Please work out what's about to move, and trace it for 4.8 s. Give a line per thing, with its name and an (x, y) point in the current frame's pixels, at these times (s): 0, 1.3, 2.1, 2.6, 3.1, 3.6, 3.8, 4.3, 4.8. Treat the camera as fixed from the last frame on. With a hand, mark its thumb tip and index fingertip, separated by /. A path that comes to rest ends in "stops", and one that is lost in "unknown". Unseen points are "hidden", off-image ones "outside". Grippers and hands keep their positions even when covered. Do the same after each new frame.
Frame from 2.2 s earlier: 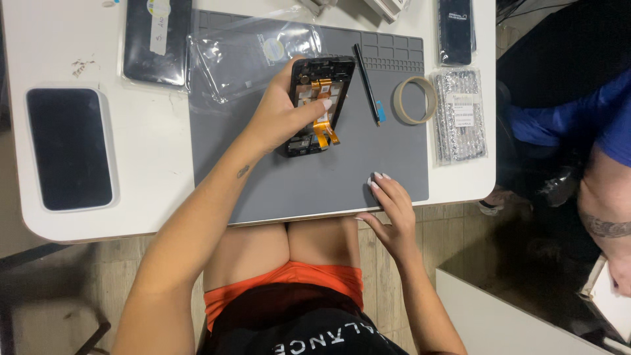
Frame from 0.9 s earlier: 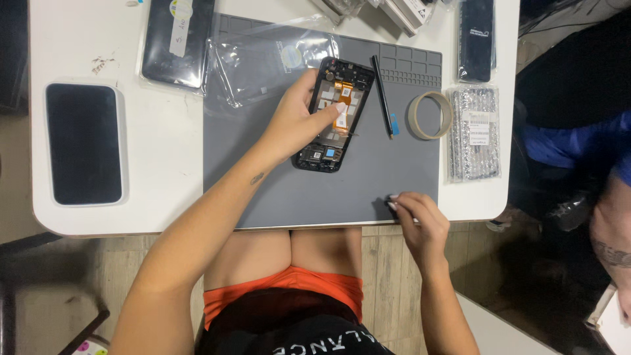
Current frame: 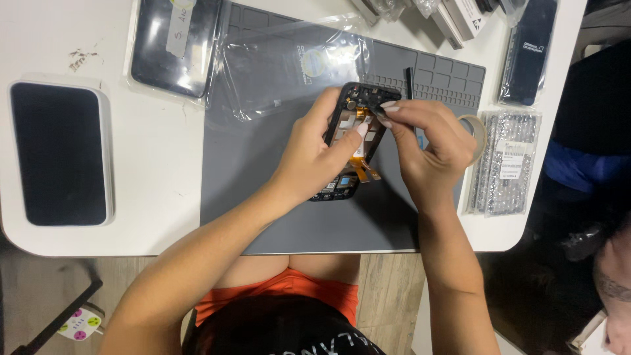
opened black smartphone with orange flex cable: (353, 144) (363, 166) (363, 167) (369, 176) (380, 191) (376, 199) (380, 206) (349, 166) (344, 165)
silver metal pry pick: (379, 112) (380, 148) (381, 150) (388, 168) (393, 202) (394, 210) (408, 213) (432, 178) (425, 198)
left hand: (360, 128)/(364, 104) (364, 152)/(379, 100) (364, 160)/(385, 106) (373, 185)/(394, 123) (392, 232)/(422, 158) (388, 233)/(418, 165) (406, 258)/(419, 165) (407, 192)/(401, 144) (410, 196)/(402, 137)
right hand: (385, 109)/(389, 112) (408, 150)/(389, 153) (410, 153)/(389, 152) (411, 167)/(396, 165) (396, 205)/(402, 200) (398, 211)/(408, 206) (414, 208)/(418, 203) (433, 185)/(420, 202) (424, 202)/(417, 206)

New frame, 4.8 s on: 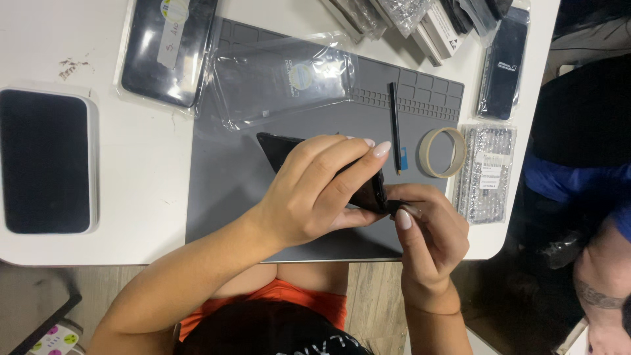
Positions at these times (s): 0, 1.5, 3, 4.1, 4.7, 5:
opened black smartphone with orange flex cable: (325, 176) (330, 175) (355, 207) (357, 200) (362, 206) (366, 221)
silver metal pry pick: (404, 208) (408, 191) (376, 204) (365, 213) (370, 227) (382, 238)
left hand: (388, 206)/(379, 150) (397, 199)/(395, 161) (348, 206)/(385, 135) (366, 237)/(390, 164) (373, 251)/(398, 176) (384, 267)/(405, 187)
right hand: (403, 212)/(397, 216) (408, 197)/(397, 211) (395, 204)/(386, 205) (374, 215)/(377, 208) (375, 225)/(379, 219) (381, 236)/(391, 233)

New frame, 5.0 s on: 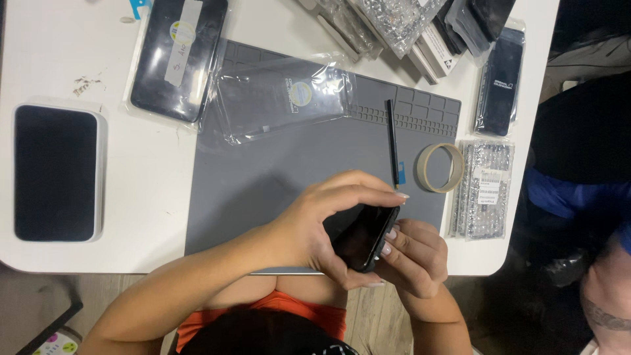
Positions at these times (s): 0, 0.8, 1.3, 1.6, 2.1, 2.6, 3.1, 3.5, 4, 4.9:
opened black smartphone with orange flex cable: (363, 234) (328, 193) (333, 183) (367, 206) (369, 224) (357, 216) (356, 214) (352, 212) (360, 203) (362, 205)
silver metal pry pick: (381, 250) (386, 190) (389, 156) stops
left hand: (380, 280)/(401, 202) (314, 133)/(360, 120) (335, 178)/(356, 122) (372, 265)/(382, 162) (379, 280)/(390, 185) (361, 188)/(362, 156) (371, 216)/(374, 150) (371, 214)/(367, 148) (381, 194)/(362, 150) (378, 199)/(357, 163)
right hand: (380, 249)/(389, 246) (380, 153)/(381, 138) (355, 174)/(341, 169) (394, 212)/(345, 174) (418, 233)/(361, 170) (370, 245)/(369, 187) (368, 232)/(351, 185) (380, 219)/(348, 180) (401, 183)/(348, 156) (397, 195)/(372, 166)

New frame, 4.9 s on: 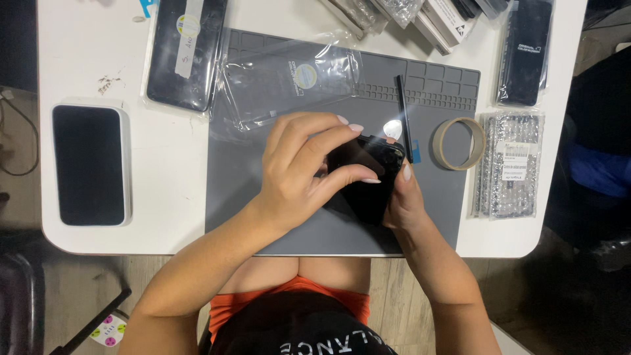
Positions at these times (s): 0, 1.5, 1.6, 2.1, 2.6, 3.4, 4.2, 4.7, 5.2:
opened black smartphone with orange flex cable: (365, 177) (374, 168) (374, 168) (374, 164) (373, 161) (371, 161) (327, 186) (326, 198) (321, 190)
left hand: (379, 169)/(353, 131) (374, 211)/(382, 124) (375, 210)/(385, 127) (358, 184)/(381, 126) (340, 175)/(373, 113) (374, 202)/(375, 109) (327, 121)/(369, 133) (351, 125)/(379, 161) (336, 114)/(371, 150)
right hand: (403, 167)/(377, 140) (365, 210)/(388, 169) (365, 210)/(384, 168) (348, 188)/(388, 165) (335, 180)/(389, 164) (360, 193)/(379, 158) (359, 180)/(362, 181) (423, 153)/(423, 146) (387, 159)/(387, 153)

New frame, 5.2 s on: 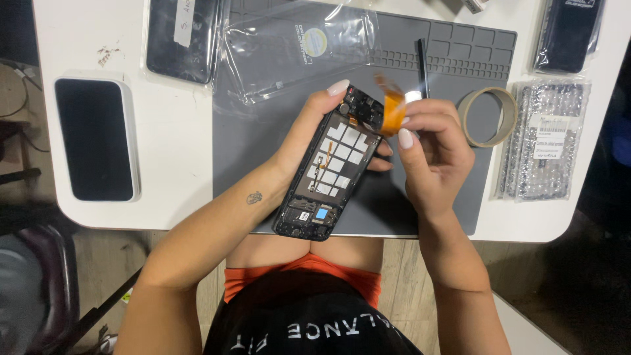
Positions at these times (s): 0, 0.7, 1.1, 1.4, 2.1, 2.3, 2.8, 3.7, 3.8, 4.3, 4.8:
opened black smartphone with orange flex cable: (330, 165) (333, 169) (338, 172) (338, 176) (343, 165) (395, 123) (356, 131) (363, 179) (365, 182) stops
left hand: (347, 79)/(386, 120) (358, 82)/(391, 127) (357, 96)/(376, 131) (377, 102)/(387, 136) (372, 96)/(388, 149) (333, 65)/(393, 111) (319, 85)/(351, 58) (343, 100)/(384, 99) (344, 102)/(387, 103) (348, 110)/(391, 114) (351, 110)/(390, 118)
right hand: (404, 131)/(403, 124) (359, 172)/(367, 118) (365, 165)/(372, 122) (366, 164)/(372, 121) (368, 159)/(386, 133) (426, 121)/(441, 103) (363, 171)/(360, 139) (352, 201)/(349, 192) (354, 207)/(349, 193) (353, 215)/(350, 200) (348, 212)/(352, 207)

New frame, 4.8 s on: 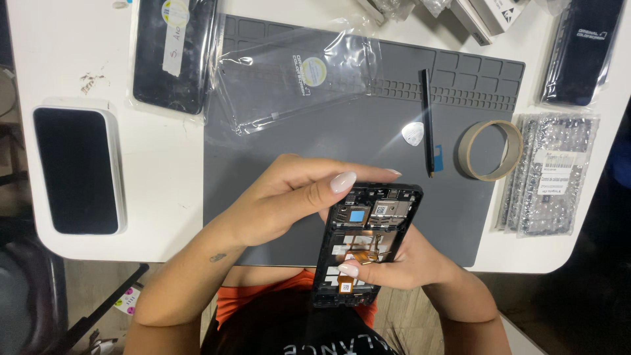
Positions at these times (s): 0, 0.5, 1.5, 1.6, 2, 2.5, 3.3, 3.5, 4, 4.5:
opened black smartphone with orange flex cable: (365, 245) (364, 245) (364, 245) (365, 244) (374, 250) (406, 276) (409, 276) (405, 273) (403, 270) (401, 269)
left hand: (349, 179)/(391, 179) (350, 185)/(391, 183) (349, 182)/(386, 180) (349, 182)/(386, 180) (360, 213)/(386, 193) (374, 260)/(403, 231) (375, 266)/(404, 239) (370, 259)/(402, 236) (383, 253)/(385, 247) (381, 249)/(367, 250)
right hand: (343, 263)/(349, 257) (343, 265)/(344, 258) (344, 268)/(344, 258) (343, 267)/(344, 261) (375, 272)/(390, 261) (409, 293)/(406, 282) (410, 295)/(417, 284) (404, 292)/(412, 284) (403, 285)/(403, 286) (401, 284)/(401, 286)

